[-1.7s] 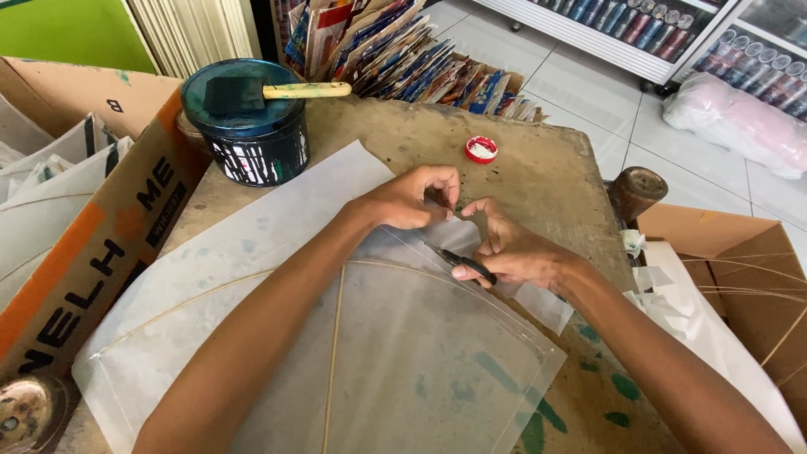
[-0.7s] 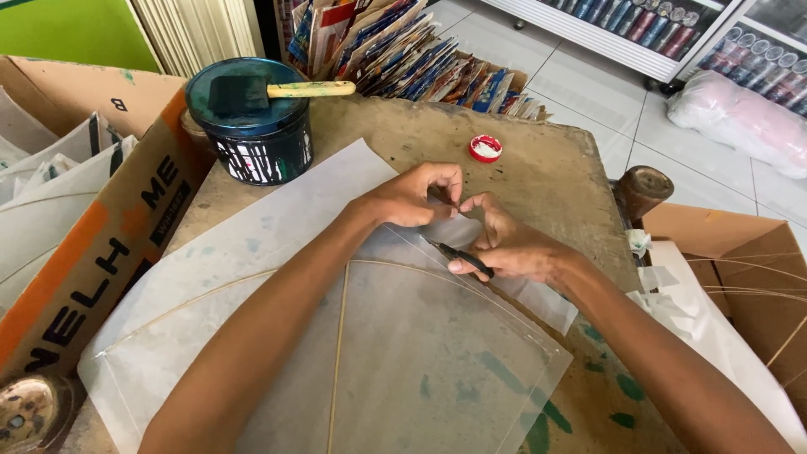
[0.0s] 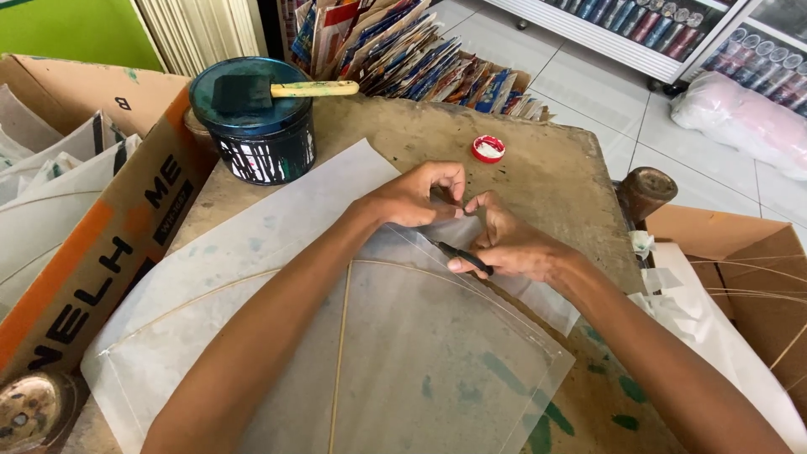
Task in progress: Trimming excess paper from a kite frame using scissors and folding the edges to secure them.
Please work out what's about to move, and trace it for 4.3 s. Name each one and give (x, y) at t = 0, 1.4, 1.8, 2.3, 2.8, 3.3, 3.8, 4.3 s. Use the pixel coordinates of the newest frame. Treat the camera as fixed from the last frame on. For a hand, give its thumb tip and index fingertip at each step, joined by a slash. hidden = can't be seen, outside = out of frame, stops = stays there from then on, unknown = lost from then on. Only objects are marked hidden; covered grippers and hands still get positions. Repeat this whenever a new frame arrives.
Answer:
black scissors with red-lined handles: (459, 255) (451, 253) (452, 247) (449, 247) (449, 249) (447, 247) (437, 241) (434, 238)
white paper strip: (504, 277) (500, 276) (499, 272) (491, 260) (475, 245) (469, 242) (459, 235) (459, 235)
left hand: (460, 213)/(460, 200) (451, 195)/(462, 195) (423, 187)/(406, 177) (390, 190)/(403, 179) (391, 187)/(418, 178) (410, 184)/(421, 181) (413, 181)/(415, 179) (413, 181)/(415, 180)
right hand: (448, 273)/(463, 215) (442, 267)/(460, 215) (444, 265)/(462, 216) (442, 264)/(462, 217) (442, 264)/(462, 217) (441, 265)/(460, 216) (428, 256)/(448, 209) (426, 253)/(445, 208)

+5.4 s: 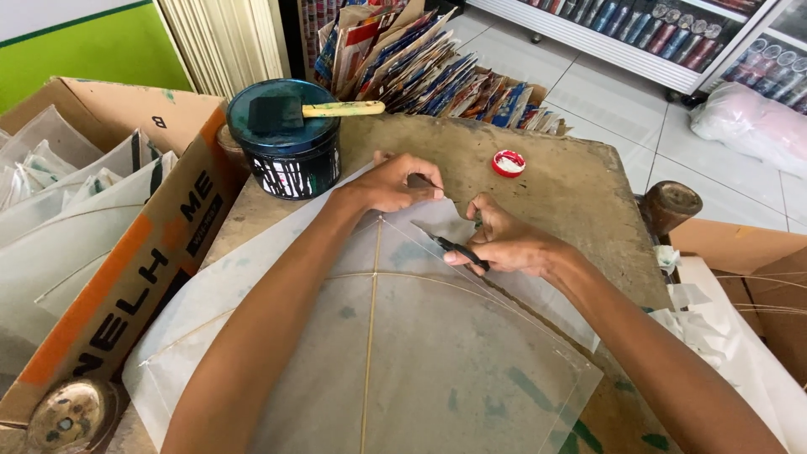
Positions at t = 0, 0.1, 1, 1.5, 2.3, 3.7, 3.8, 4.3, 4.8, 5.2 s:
black scissors with red-lined handles: (454, 248) (453, 247) (451, 248) (444, 242) (441, 241) (433, 230) (431, 229) (431, 227) (426, 223) (422, 221)
left hand: (442, 196)/(442, 190) (441, 195)/(442, 190) (443, 195)/(442, 191) (442, 195)/(441, 191) (442, 197)/(441, 193) (402, 173)/(420, 176) (401, 172)/(419, 175) (400, 175)/(416, 176) stops
right hand: (446, 261)/(464, 220) (444, 260)/(462, 219) (445, 261)/(462, 218) (434, 254)/(454, 214) (435, 252)/(452, 211) (422, 242)/(445, 205) (421, 240)/(443, 205) (421, 238)/(442, 202) (418, 237)/(438, 200) (412, 234)/(432, 196)

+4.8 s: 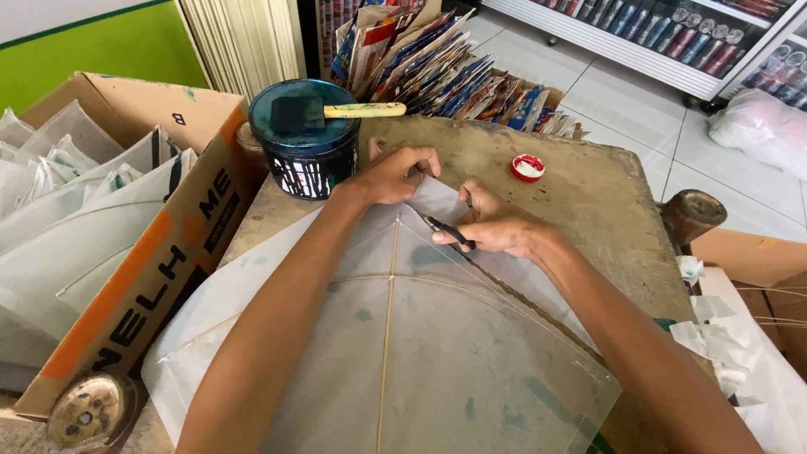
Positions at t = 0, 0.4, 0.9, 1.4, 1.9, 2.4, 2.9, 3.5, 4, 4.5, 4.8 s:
black scissors with red-lined handles: (444, 228) (440, 226) (434, 219) (430, 216) (424, 210) (420, 207) (417, 202) (414, 201) (408, 199) (419, 202) (478, 240)
white paper strip: (497, 260) (495, 257) (492, 253) (490, 251) (488, 248) (484, 246) (483, 243) (482, 242) (477, 239) (483, 238) (502, 251)
left hand: (422, 179)/(434, 179) (422, 177)/(430, 177) (421, 173)/(430, 172) (423, 175)/(429, 169) (424, 174)/(431, 168) (422, 175)/(431, 168) (420, 169)/(430, 163) (419, 165)/(427, 158) (416, 159)/(427, 152) (418, 148)/(427, 147) (416, 150)/(434, 162)
right hand: (436, 242)/(456, 205) (430, 238)/(451, 200) (424, 231)/(446, 196) (419, 227)/(442, 192) (413, 225)/(437, 188) (404, 221)/(432, 186) (402, 213)/(430, 180) (396, 211)/(428, 175) (391, 208)/(422, 169) (401, 213)/(429, 174) (475, 266)/(477, 210)

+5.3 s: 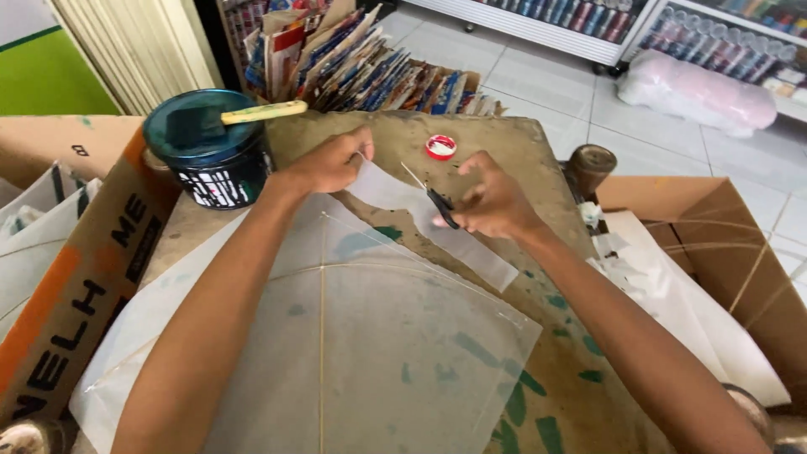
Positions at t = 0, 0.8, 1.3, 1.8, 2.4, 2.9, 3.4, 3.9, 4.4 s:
black scissors with red-lined handles: (435, 199) (449, 194) (459, 196) (470, 198) stops
white paper strip: (426, 217) (431, 200) (462, 209) (529, 190) (618, 232) (607, 234) (601, 239) (600, 243) (608, 251)
left hand: (355, 162)/(368, 161) (402, 159)/(411, 154) (462, 172)/(469, 159) (539, 162)/(539, 170) (602, 225)/(605, 224) (599, 228)/(588, 228) (602, 222)/(592, 226) (602, 224)/(589, 231) (547, 250)/(543, 254)
right hand: (436, 223)/(458, 174) (443, 200)/(459, 170) (453, 202)/(470, 168) (540, 168)/(554, 153) (617, 238)/(660, 198) (603, 237)/(630, 209) (597, 236)/(627, 218) (599, 236)/(632, 212) (569, 250)/(595, 200)

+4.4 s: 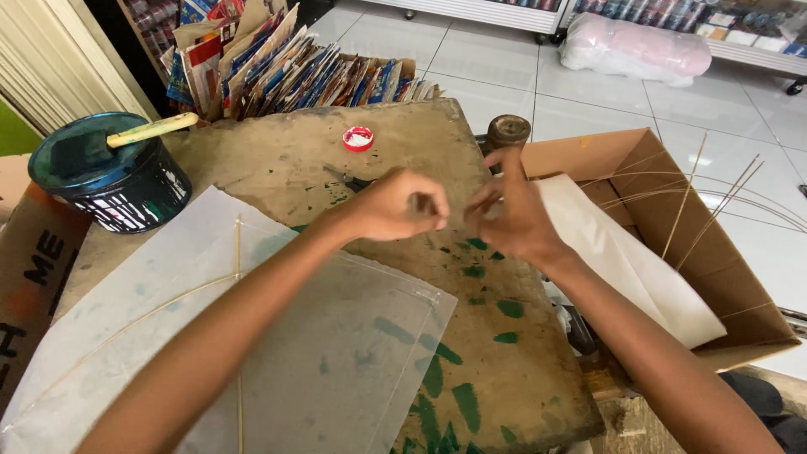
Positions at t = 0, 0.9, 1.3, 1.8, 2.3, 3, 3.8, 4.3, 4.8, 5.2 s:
white paper strip: (514, 219) (520, 236) stops
left hand: (443, 224)/(441, 229) (390, 306)/(398, 289) (392, 305)/(399, 292) (390, 304)/(395, 299) (390, 304)/(399, 295) (388, 304)/(396, 297) (389, 304)/(397, 294) (388, 301)/(395, 295) (372, 287)/(395, 280) (367, 284)/(391, 276)
right hand: (465, 220)/(481, 169) (432, 288)/(426, 280) (429, 294)/(423, 284) (431, 297)/(423, 280) (441, 286)/(418, 295) (464, 295)/(424, 298) (470, 297)/(437, 310) (425, 291)/(421, 287) (419, 292)/(412, 278) (417, 280)/(412, 265)

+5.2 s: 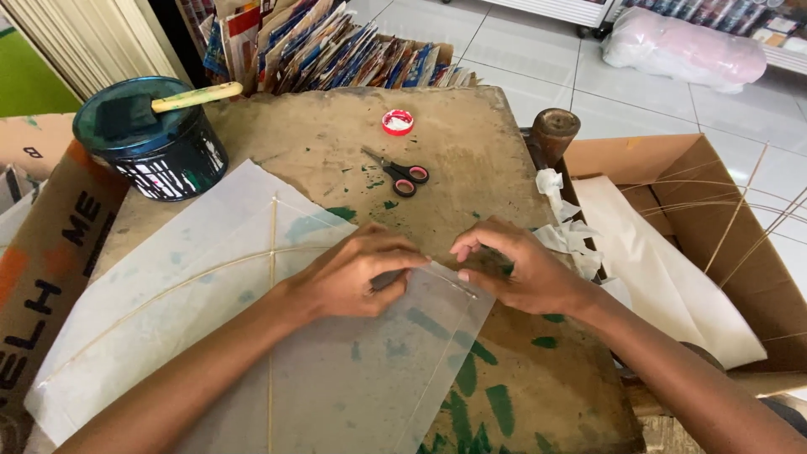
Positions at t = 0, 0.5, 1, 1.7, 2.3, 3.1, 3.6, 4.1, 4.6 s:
black scissors with red-lined handles: (398, 173) (398, 173) (398, 173) (398, 173) (398, 173) (395, 175) (439, 174) (470, 202) (511, 268)
white paper kite with bamboo frame: (270, 330) (278, 344) (284, 347) (270, 347) (253, 351) (250, 341) (247, 336) (264, 331) (266, 330)
left hand: (406, 273)/(431, 267) (265, 263)/(272, 257) (237, 275)/(251, 275) (296, 277)/(304, 280) (333, 307)/(332, 313) (344, 279)/(338, 289) (392, 243)/(403, 237) (420, 244)/(422, 245) (431, 261)/(442, 257)
right hand: (458, 274)/(454, 258) (369, 250)/(360, 237) (327, 260)/(315, 249) (352, 311)/(350, 297) (383, 239)/(377, 233) (404, 189)/(404, 171) (445, 193)/(440, 172) (464, 240)/(476, 185) (498, 284)/(496, 226)

